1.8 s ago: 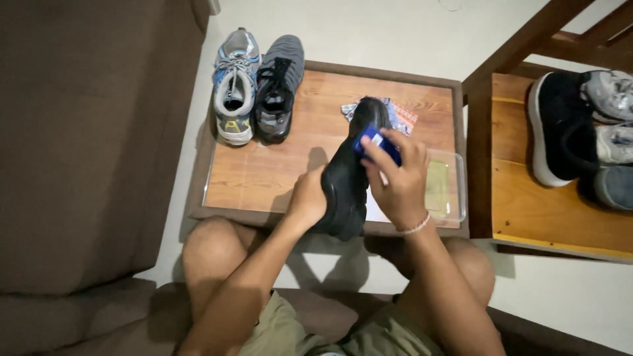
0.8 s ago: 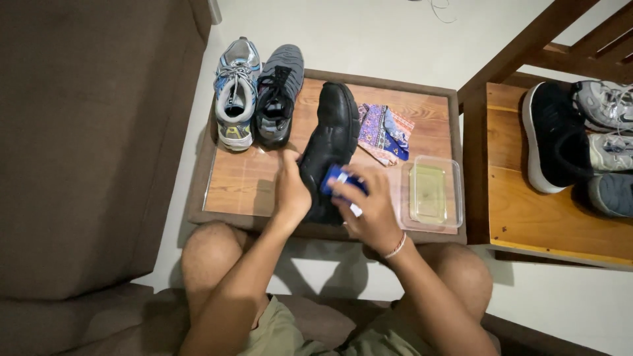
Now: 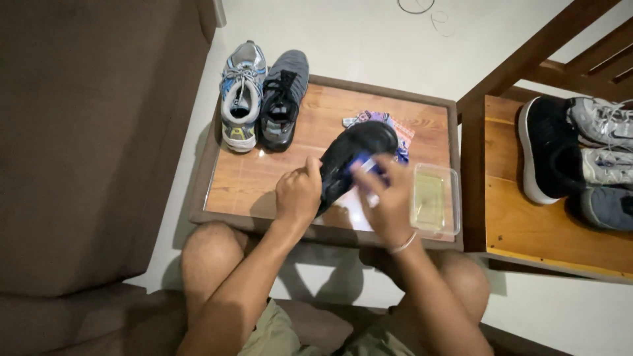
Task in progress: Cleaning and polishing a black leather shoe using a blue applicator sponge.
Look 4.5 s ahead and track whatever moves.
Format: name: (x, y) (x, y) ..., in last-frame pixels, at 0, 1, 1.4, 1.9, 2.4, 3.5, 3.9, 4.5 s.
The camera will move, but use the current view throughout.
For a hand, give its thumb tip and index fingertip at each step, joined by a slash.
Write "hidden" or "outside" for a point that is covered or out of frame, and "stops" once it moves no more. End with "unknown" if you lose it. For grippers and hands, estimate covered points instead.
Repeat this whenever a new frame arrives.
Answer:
black leather shoe: (344, 160) (337, 172) (334, 181) (325, 177) (337, 179) (338, 167) (339, 168) (330, 175)
blue applicator sponge: (367, 168) (418, 151) (444, 187) (441, 180) (376, 164) (362, 168) (377, 163) (369, 164)
left hand: (316, 169)/(315, 168) (311, 163)/(312, 164) (318, 173)/(322, 169) (298, 190)/(281, 179) (319, 171)/(295, 147) (314, 182)/(285, 140) (312, 172)/(293, 140) (323, 183)/(305, 144)
right hand: (361, 178)/(356, 164) (408, 161)/(410, 145) (437, 191)/(452, 171) (431, 186)/(446, 169) (367, 170)/(378, 145) (359, 170)/(368, 150) (370, 166)/(379, 148) (358, 176)/(360, 155)

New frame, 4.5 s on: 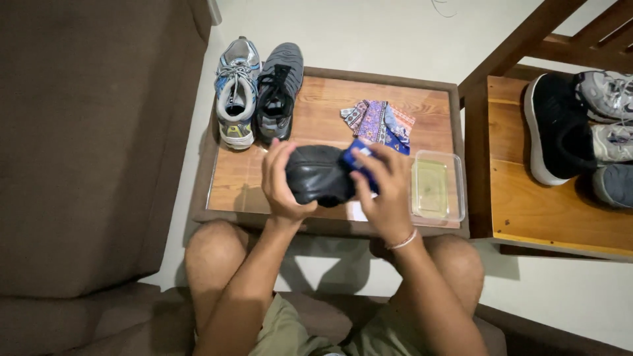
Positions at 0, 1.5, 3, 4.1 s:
black leather shoe: (321, 175) (329, 190) (331, 168) (337, 176)
blue applicator sponge: (362, 161) (353, 193) (394, 162) (453, 170)
left hand: (315, 184)/(294, 146) (325, 195)/(313, 158) (300, 173)/(282, 145) (298, 194)/(266, 146)
right hand: (352, 174)/(352, 153) (348, 206)/(348, 184) (379, 168)/(392, 153) (441, 177)/(459, 163)

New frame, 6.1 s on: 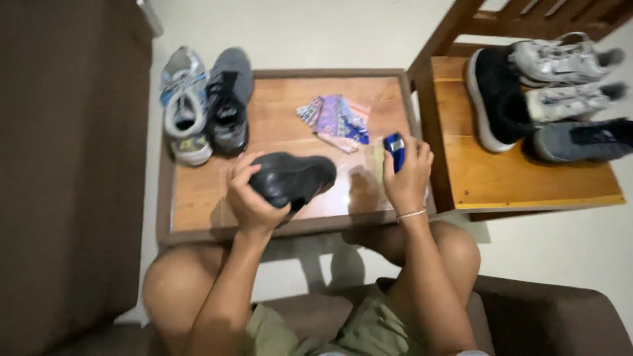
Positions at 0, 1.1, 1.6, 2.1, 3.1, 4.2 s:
black leather shoe: (292, 179) (294, 181) (290, 182) (285, 178) (298, 174) (275, 166)
blue applicator sponge: (395, 150) (335, 172) (326, 172) (313, 175) (405, 159) (306, 176)
left hand: (283, 182)/(260, 167) (288, 184)/(264, 171) (282, 183)/(269, 157) (277, 180)/(273, 149) (271, 181)/(264, 140) (270, 170)/(248, 139)
right hand: (382, 156)/(397, 138) (324, 176)/(330, 158) (319, 176)/(326, 159) (306, 182)/(314, 160) (395, 164)/(407, 146) (308, 183)/(294, 172)

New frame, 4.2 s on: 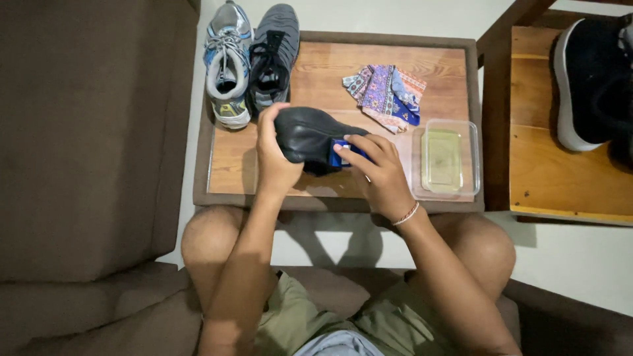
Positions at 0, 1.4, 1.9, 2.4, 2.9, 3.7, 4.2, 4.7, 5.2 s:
blue applicator sponge: (345, 152) (353, 147) (349, 140) (350, 144) (453, 146) (347, 130) (354, 132) (363, 136) (366, 133)
left hand: (307, 141)/(288, 106) (302, 139)/(276, 103) (304, 142)/(280, 105) (305, 142)/(280, 105) (304, 138)/(275, 98) (305, 143)/(281, 102) (308, 149)/(291, 105) stops
right hand: (346, 160)/(333, 147) (356, 156)/(346, 143) (353, 151)/(345, 136) (347, 155)/(349, 133) (443, 149)/(462, 132) (340, 147)/(340, 117) (352, 145)/(353, 117) (352, 150)/(353, 125) (359, 145)/(359, 122)

